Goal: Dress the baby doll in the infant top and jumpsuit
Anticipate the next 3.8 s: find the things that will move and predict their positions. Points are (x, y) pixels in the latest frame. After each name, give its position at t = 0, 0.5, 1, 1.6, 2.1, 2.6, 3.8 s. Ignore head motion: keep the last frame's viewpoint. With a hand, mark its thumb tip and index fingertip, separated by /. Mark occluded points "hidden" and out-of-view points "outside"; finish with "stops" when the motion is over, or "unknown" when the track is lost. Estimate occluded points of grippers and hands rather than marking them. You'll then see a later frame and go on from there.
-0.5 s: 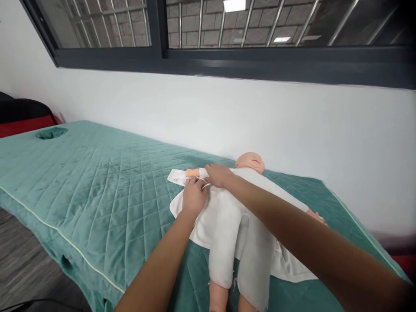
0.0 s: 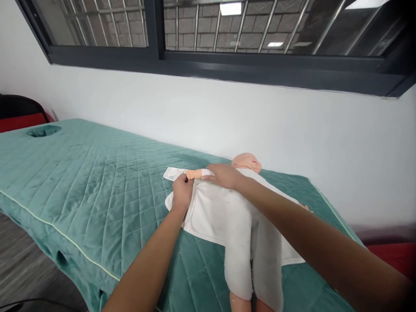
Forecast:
baby doll: (250, 208) (252, 207) (251, 203) (250, 210) (246, 207) (234, 204) (227, 206)
white printed infant top: (207, 211) (207, 210) (209, 211) (210, 208) (208, 207) (211, 197) (224, 196)
left hand: (192, 177)/(194, 180) (189, 176)/(191, 175) (200, 178)/(202, 182) (194, 178)/(191, 180) (206, 172)/(201, 175) (230, 167)/(232, 169) (207, 220)/(213, 215)
right hand: (202, 176)/(209, 175) (206, 182)/(213, 180) (207, 180)/(210, 175) (276, 190)/(275, 196) (271, 186)/(270, 192) (261, 185)/(258, 189) (248, 186)/(246, 188)

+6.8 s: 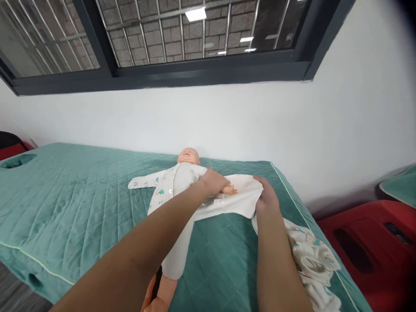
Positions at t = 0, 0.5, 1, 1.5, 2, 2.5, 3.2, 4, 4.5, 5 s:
baby doll: (179, 201) (178, 198) (177, 195) (166, 198) stops
white printed infant top: hidden (201, 194) (191, 187) (181, 191) (177, 190) (178, 190) (179, 190) (178, 193) (185, 182) (188, 181)
left hand: (223, 188)/(222, 189) (224, 185)/(222, 184) (196, 169)/(196, 170) (184, 164)/(187, 157) (155, 188)/(158, 185) (153, 223)/(157, 216) (147, 221)/(153, 221) (144, 189)/(155, 188) (165, 165)/(175, 166) (139, 169)/(138, 167)

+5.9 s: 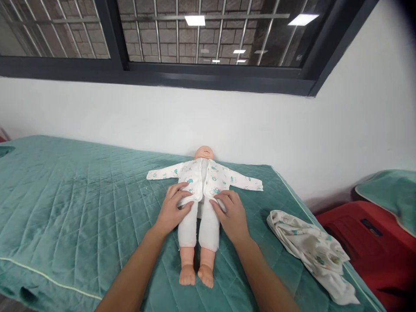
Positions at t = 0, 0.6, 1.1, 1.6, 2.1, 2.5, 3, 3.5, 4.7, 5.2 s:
white printed infant pants: (312, 249) (312, 249) (302, 240) (293, 263) (167, 261) (181, 266) (176, 259) (178, 243) (183, 256) (196, 265)
left hand: (191, 202)/(192, 196) (156, 190)/(155, 194) (162, 217)/(162, 223) (206, 245)/(212, 225) unknown
right hand: (214, 201)/(214, 198) (251, 219)/(251, 217) (315, 259)/(324, 252) (300, 236)/(281, 222) unknown

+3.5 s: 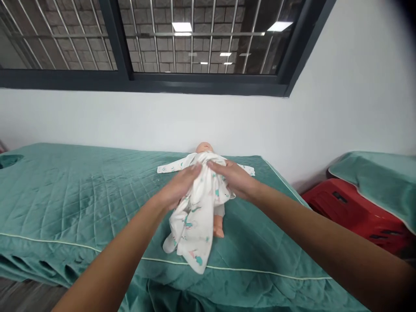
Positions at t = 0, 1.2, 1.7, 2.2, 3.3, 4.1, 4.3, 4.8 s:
baby doll: (217, 199) (217, 199) (217, 199) (217, 199) (209, 174) stops
white printed infant pants: (197, 211) (203, 224) (215, 231) (214, 241) (213, 201) (204, 197) (204, 197) (202, 200)
left hand: (208, 169)/(212, 172) (210, 196)/(214, 192) (222, 199)/(227, 200) (227, 219)/(223, 218) (227, 173)/(221, 180) (202, 177)/(203, 178) (203, 181)/(203, 180) (197, 178)/(197, 180)
right hand: (207, 163)/(202, 169) (211, 198)/(204, 197) (228, 206)/(217, 203) (222, 224)/(216, 222) (231, 185)/(228, 179) (201, 181)/(206, 178) (205, 175)/(211, 178) (203, 189)/(199, 185)

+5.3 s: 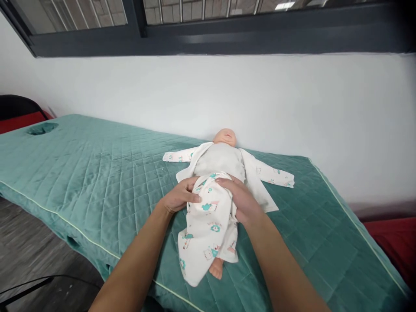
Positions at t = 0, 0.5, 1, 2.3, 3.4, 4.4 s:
white printed infant pants: (207, 223) (200, 217) (205, 214) (209, 255) (206, 258) (197, 235)
left hand: (202, 200)/(210, 186) (198, 181)/(200, 181) (207, 196)/(208, 186) (189, 263)/(193, 256) (198, 260)/(190, 249) (178, 211)/(177, 203)
right hand: (214, 179)/(211, 178) (199, 210)/(193, 196) (206, 185)/(203, 180) (207, 220)/(206, 221) (200, 226)/(206, 223) (200, 215)/(193, 207)

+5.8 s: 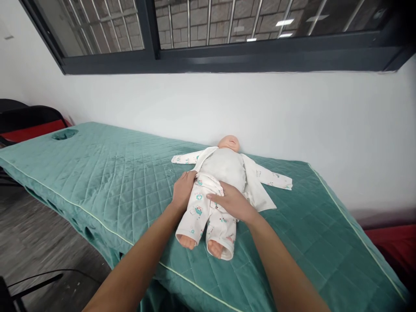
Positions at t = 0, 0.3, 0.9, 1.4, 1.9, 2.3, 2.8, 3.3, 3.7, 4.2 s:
white printed infant pants: (208, 213) (210, 213) (214, 212) (212, 212) (212, 206) stops
left hand: (196, 182)/(198, 176) (195, 181)/(197, 176) (192, 182)/(194, 179) (197, 170)/(200, 171) (221, 171)/(216, 176) (218, 169)/(217, 172) (206, 159)/(203, 164) (204, 163)/(204, 171) (209, 174)/(210, 176) (215, 168)/(218, 171)
right hand: (209, 193)/(206, 182) (213, 187)/(214, 187) (240, 177)/(238, 178) (224, 181)/(224, 180) (233, 173)/(232, 176) (227, 185)/(228, 191) (244, 174)/(240, 178) (242, 175)/(242, 177) (232, 181)/(234, 178) (229, 177)/(231, 172)

